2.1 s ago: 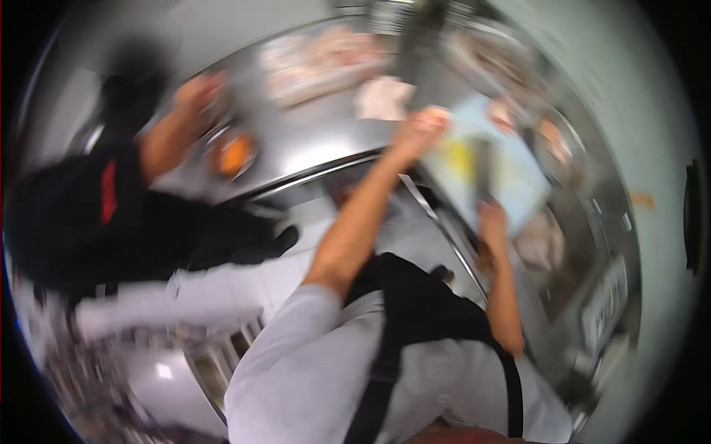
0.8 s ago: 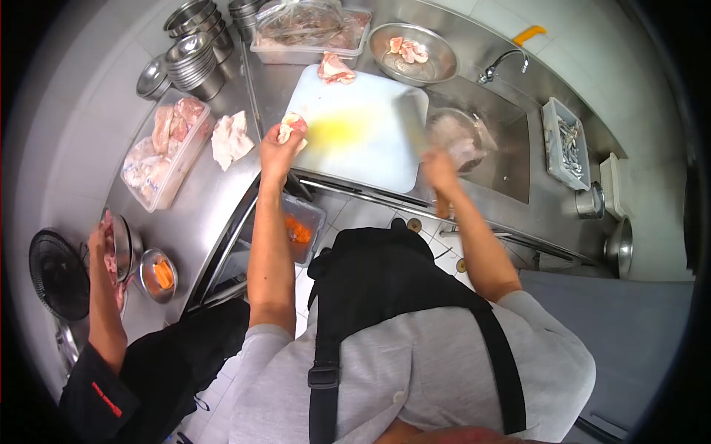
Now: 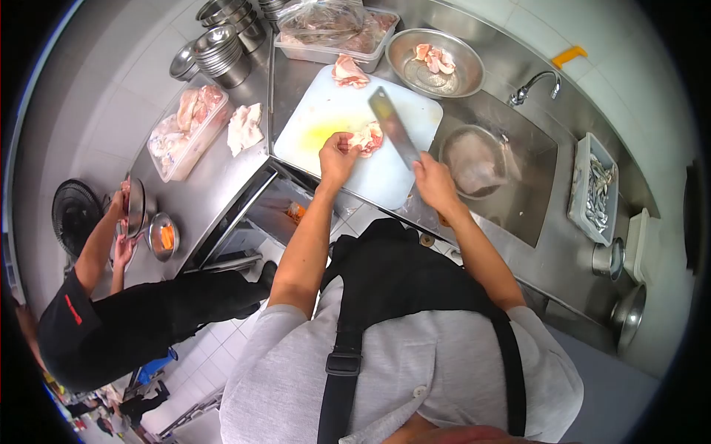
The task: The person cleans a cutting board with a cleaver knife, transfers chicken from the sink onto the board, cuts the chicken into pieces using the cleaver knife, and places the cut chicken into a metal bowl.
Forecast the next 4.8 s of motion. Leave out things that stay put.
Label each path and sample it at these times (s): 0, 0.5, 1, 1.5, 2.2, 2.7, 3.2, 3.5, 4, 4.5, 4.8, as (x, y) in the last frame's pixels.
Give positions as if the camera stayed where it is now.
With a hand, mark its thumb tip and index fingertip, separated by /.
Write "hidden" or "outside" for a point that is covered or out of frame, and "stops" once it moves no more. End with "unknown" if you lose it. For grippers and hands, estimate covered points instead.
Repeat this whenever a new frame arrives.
steel cleaver with wooden handle: (401, 139) (367, 64) (367, 116) (373, 102) (373, 143) (417, 159) (486, 142) (489, 193) (479, 185) (444, 177) (400, 152)
small chicken piece with pale skin: (367, 138) (366, 139) (367, 144) (363, 145) (348, 143) (383, 131) hidden hidden hidden hidden hidden
pink meaty chicken piece: (349, 72) (349, 72) (349, 72) (349, 72) (349, 72) (349, 72) (349, 72) (351, 80) (345, 93) (371, 126) (363, 138)
left hand: (359, 148)/(352, 138) (356, 151)/(352, 141) (362, 158)/(357, 147) (347, 158)/(343, 151) (347, 147)/(340, 138) (388, 145)/(371, 117) (395, 35)/(384, 39) (349, 78)/(337, 75) (336, 93)/(330, 95) (363, 121)/(354, 110) (367, 142)/(347, 128)
right hand: (417, 164)/(420, 162) (389, 116)/(392, 111) (388, 136)/(389, 126) (389, 127)/(393, 119) (384, 159)/(390, 155) (418, 176)/(419, 178) (485, 161)/(484, 162) (490, 213)/(489, 215) (482, 206)/(480, 207) (451, 201)/(449, 199) (415, 177)/(417, 174)

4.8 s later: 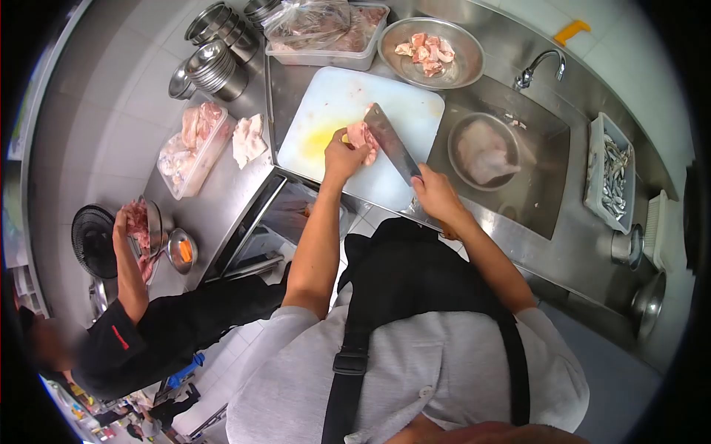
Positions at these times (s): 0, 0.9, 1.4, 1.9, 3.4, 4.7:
steel cleaver with wooden handle: (399, 153) (383, 117) (420, 111) (397, 96) (421, 113) (411, 139)
pink meaty chicken piece: (362, 141) (351, 138) stops
left hand: (366, 145)/(346, 132) (353, 141)/(332, 133) (400, 133)/(396, 120) (381, 124)/(380, 114) (345, 158)/(340, 151) (381, 145)/(376, 141)
right hand: (416, 178)/(420, 175) (397, 137)/(400, 126) (431, 136)/(436, 126) (412, 124)/(418, 118) (430, 134)/(431, 133) (427, 168)/(432, 164)

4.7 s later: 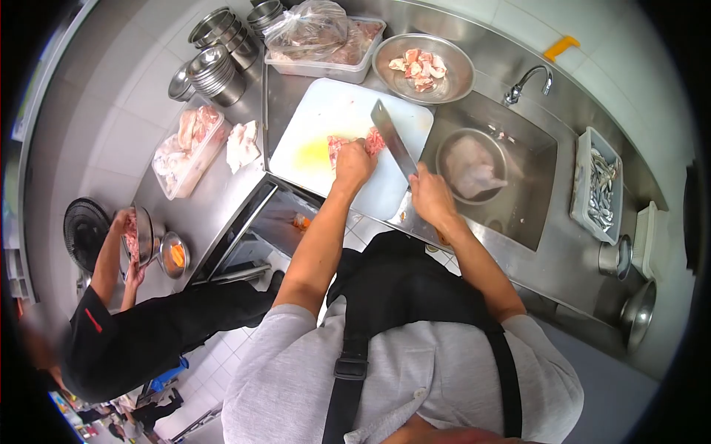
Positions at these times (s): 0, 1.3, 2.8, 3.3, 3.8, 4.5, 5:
steel cleaver with wooden handle: (399, 150) (432, 169) (378, 113) (370, 55) (368, 119) (373, 109) (364, 127)
pink meaty chicken piece: (339, 150) (339, 150) (367, 136) (367, 136) (366, 144) (360, 148) (356, 152)
left hand: (370, 155)/(365, 151) (342, 123)/(319, 116) (357, 136)/(349, 128) (355, 136)/(342, 130) (356, 145)/(347, 138) (356, 160)/(346, 157) (353, 161)/(346, 159)
right hand: (413, 178)/(418, 174) (440, 190)/(438, 189) (397, 141)/(401, 137) (384, 102)/(391, 100) (388, 142)/(394, 138) (389, 131)/(394, 124) (380, 147)/(386, 136)

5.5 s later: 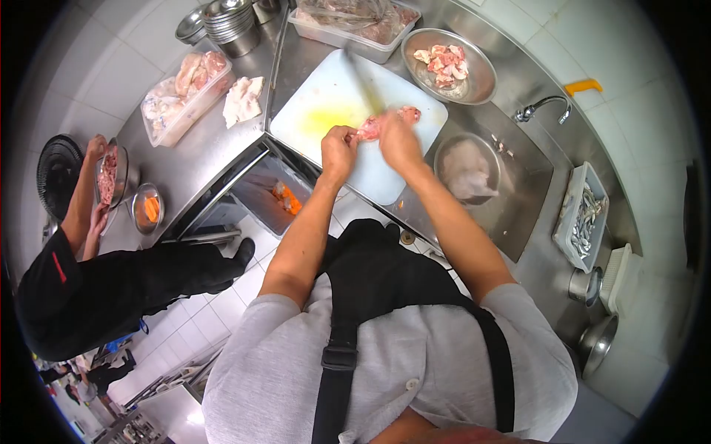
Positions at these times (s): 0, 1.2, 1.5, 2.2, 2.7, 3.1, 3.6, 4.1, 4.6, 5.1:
steel cleaver with wooden handle: (370, 94) (441, 140) (496, 160) (360, 135) (330, 129) (443, 156) (407, 139) (444, 162) (485, 177) (536, 181)
pink meaty chicken piece: (370, 129) (426, 85) hidden hidden hidden hidden hidden hidden hidden hidden
left hand: (358, 138)/(354, 132) (430, 101)/(417, 72) (405, 59)/(397, 41) (271, 119)/(265, 110) (258, 158)/(255, 149) (243, 175)/(241, 166) (249, 162)/(247, 153) (361, 124)/(362, 115) (454, 176)/(456, 161) (495, 179)/(499, 168)
right hand: (385, 122)/(389, 115) (439, 153)/(440, 153) (491, 183)/(490, 180) (369, 160)/(374, 159) (341, 150)/(345, 151) (432, 167)/(433, 168) (396, 151)/(396, 154) (437, 181)/(440, 182) (484, 195)/(488, 193) (530, 199)/(531, 200)

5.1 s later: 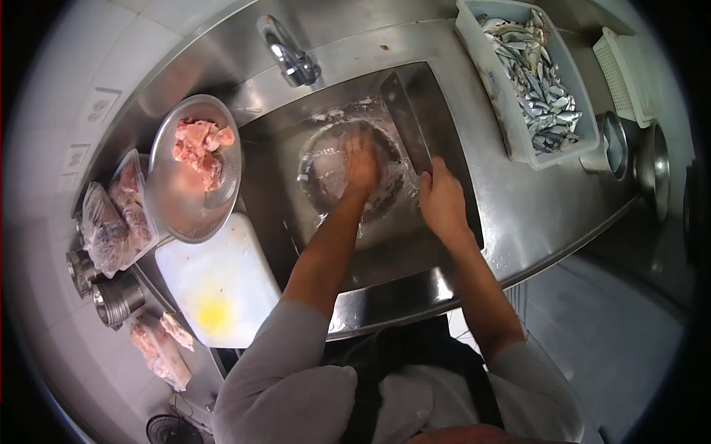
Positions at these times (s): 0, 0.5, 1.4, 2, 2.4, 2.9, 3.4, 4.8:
steel cleaver with wooden handle: (411, 133) (444, 145) (445, 197) (394, 270) (369, 281) (246, 333) (239, 326) (308, 292)
whole raw chicken wing: hidden hidden (320, 200) (277, 258) (228, 271) (230, 287) (228, 291) (213, 273)
left hand: (379, 154)/(370, 135) (398, 129)/(393, 122) (290, 192)/(290, 181) (240, 258)/(244, 246) (205, 291)/(211, 280) (229, 313)/(223, 310) (227, 314)/(225, 314) (237, 282)/(226, 271)
right hand: (426, 174)/(431, 165) (448, 195)/(450, 192) (452, 234)/(449, 232) (404, 295)/(403, 288) (388, 306)/(384, 296) (282, 345)/(284, 337) (277, 337)/(272, 327) (335, 311)/(341, 303)

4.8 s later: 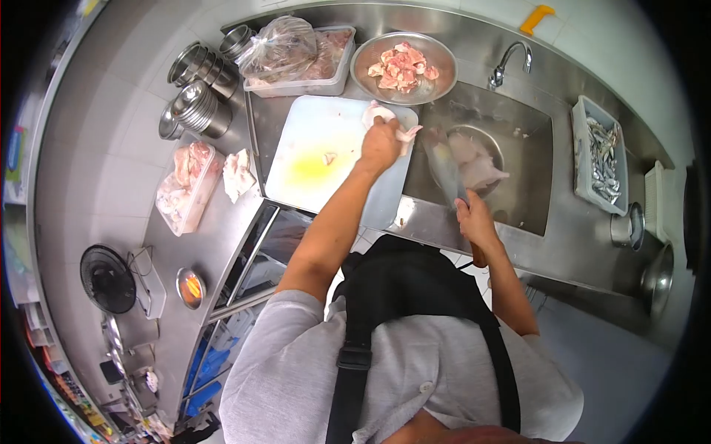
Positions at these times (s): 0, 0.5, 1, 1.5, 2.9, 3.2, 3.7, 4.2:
steel cleaver with wooden handle: (448, 178) (383, 142) (380, 155) (350, 144) (342, 147) (325, 148) (310, 155) (289, 157)
whole raw chicken wing: (388, 122) (373, 150) (372, 150) (360, 153) (315, 192) (325, 173) (318, 183) (314, 188)
left hand: (399, 140)/(397, 128) (365, 151)/(357, 151) (359, 151)/(350, 158) (334, 163)/(332, 170) (316, 199)/(305, 200) (327, 185)/(324, 187) (310, 204)/(305, 207) (306, 207)/(304, 208)
right hand: (458, 200)/(461, 202) (404, 165)/(410, 162) (398, 176)/(404, 174) (376, 169)/(378, 163) (359, 163)/(365, 155) (348, 171)/(350, 161) (334, 174)/(334, 156) (310, 175)/(314, 166)

